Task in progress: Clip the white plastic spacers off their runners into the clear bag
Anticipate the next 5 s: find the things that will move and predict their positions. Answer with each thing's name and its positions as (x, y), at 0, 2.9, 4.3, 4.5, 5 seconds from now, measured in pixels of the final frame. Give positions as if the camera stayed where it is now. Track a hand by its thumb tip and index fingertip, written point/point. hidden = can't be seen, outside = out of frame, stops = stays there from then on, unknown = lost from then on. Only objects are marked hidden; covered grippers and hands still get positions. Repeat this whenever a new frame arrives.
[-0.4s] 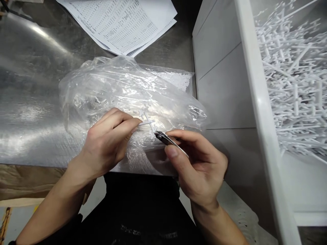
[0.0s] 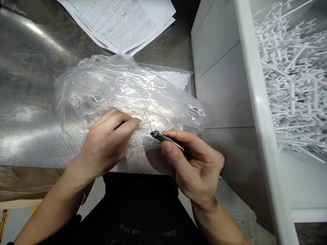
metal nail clipper: (162, 137) (147, 152) hidden hidden hidden
right hand: (160, 141)/(160, 135) (136, 161)/(141, 138) unknown

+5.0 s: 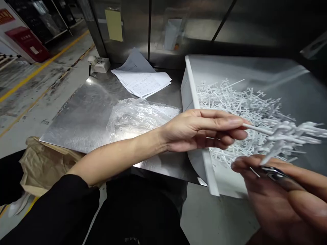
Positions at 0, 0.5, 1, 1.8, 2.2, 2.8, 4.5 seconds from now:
metal nail clipper: (280, 178) (276, 178) (256, 185) (279, 178) (158, 205) (170, 134) (166, 151)
white plastic spacer runner: (281, 135) (228, 160) (199, 155) (195, 182) (141, 155) (142, 155) hidden
white plastic spacer runner: (301, 135) (248, 151) (209, 148) (245, 132) (251, 160) stops
left hand: (241, 123)/(246, 125) (230, 149)/(219, 143) (213, 143)/(197, 147) (194, 159)/(188, 160) (132, 150)/(129, 147) (136, 152)/(134, 151) unknown
right hand: (279, 178)/(270, 167) (287, 177)/(265, 164) (260, 191)/(245, 171) (280, 177)/(271, 162) (168, 202)/(168, 185) (169, 136)/(169, 130) (165, 154)/(163, 145)

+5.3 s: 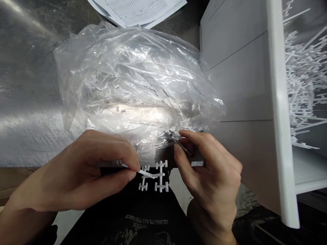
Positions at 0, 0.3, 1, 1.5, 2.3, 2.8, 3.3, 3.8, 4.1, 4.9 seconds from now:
metal nail clipper: (178, 142) (177, 142) (173, 131) (169, 133) (176, 97) (183, 142) (173, 145) (179, 155) (175, 152) (184, 140)
white plastic spacer runner: (154, 176) (155, 176) (152, 178) (152, 179) (154, 183) (192, 193) (183, 164) (177, 166) (155, 157) (160, 147)
left hand: (134, 170)/(135, 181) (135, 166)/(133, 180) (132, 168)/(132, 183) (130, 169)/(129, 183) (132, 174)/(132, 182) (164, 179)/(170, 180) (177, 153)/(175, 152) (164, 152)/(168, 153) (145, 146)/(144, 142) (140, 141)/(142, 135)
right hand: (176, 146)/(175, 135) (175, 147)/(175, 135) (170, 134)/(172, 141) (167, 137)/(170, 145) (165, 108)/(168, 99) (191, 145)/(180, 134) (174, 167)/(175, 151) (191, 195)/(178, 172) (179, 175)/(166, 150) (181, 155)/(180, 134)

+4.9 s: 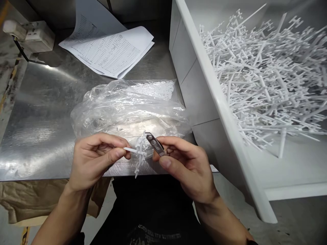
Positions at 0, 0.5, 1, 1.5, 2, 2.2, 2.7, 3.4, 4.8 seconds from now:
metal nail clipper: (156, 145) (155, 145) (155, 138) (155, 142) (157, 144) (157, 144) (154, 141) (151, 147) (153, 142)
white plastic spacer runner: (140, 153) (143, 153) (146, 148) (145, 146) (146, 147) (146, 147) (147, 146) (136, 135) (141, 126)
left hand: (126, 150)/(124, 145) (129, 151)/(127, 147) (134, 150)/(134, 146) (136, 146)/(135, 143) (136, 147)/(136, 144) (136, 147)/(136, 144) (137, 147)/(137, 146) (126, 137)/(123, 134) (131, 127)/(127, 124)
right hand: (155, 157)/(152, 141) (153, 157)/(151, 141) (155, 143)/(152, 141) (152, 151)/(152, 142) (153, 151)/(153, 144) (153, 152)/(153, 144) (152, 146)/(151, 142) (150, 154)/(149, 147) (151, 150)/(151, 140)

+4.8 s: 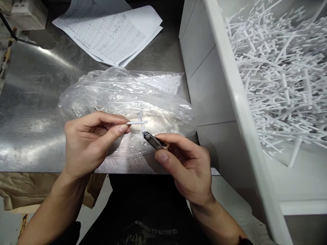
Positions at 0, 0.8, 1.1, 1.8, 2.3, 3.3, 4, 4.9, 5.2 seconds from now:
metal nail clipper: (154, 142) (164, 139) (165, 136) (164, 134) (165, 140) (165, 139) (163, 143) (157, 141) (157, 134)
white plastic spacer runner: (141, 123) (142, 124) (150, 142) (151, 142) (150, 141) (153, 142) (143, 126) (142, 129) (142, 121)
left hand: (131, 124)/(126, 120) (130, 125)/(129, 122) (134, 138)/(138, 138) (134, 140)/(139, 139) (134, 137)/(139, 137) (137, 139)/(141, 140) (127, 128)/(130, 126) (126, 128)/(128, 126) (129, 122)/(130, 120)
right hand: (151, 151)/(152, 140) (162, 146)/(164, 136) (164, 144)/(165, 134) (163, 139)/(163, 133) (165, 146)/(164, 136) (163, 146)/(165, 135) (162, 148)/(163, 141) (155, 147)/(157, 140) (158, 137)/(155, 137)

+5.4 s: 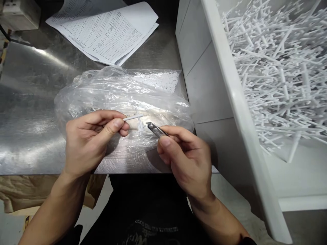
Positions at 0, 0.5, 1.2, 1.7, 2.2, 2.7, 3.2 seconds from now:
metal nail clipper: (157, 131) (153, 141) (162, 138) (164, 140) (166, 142) (168, 144) (161, 145)
white plastic spacer runner: (138, 117) (141, 122) (136, 123) (6, 202) hidden hidden hidden
left hand: (124, 119)/(126, 118) (127, 122)/(128, 121) (119, 124)/(125, 123) outside (49, 200)/(40, 187) (125, 135)/(125, 144) (132, 132)/(128, 137)
right hand: (157, 135)/(155, 133) (152, 147)/(153, 138) (163, 144)/(162, 135) unknown

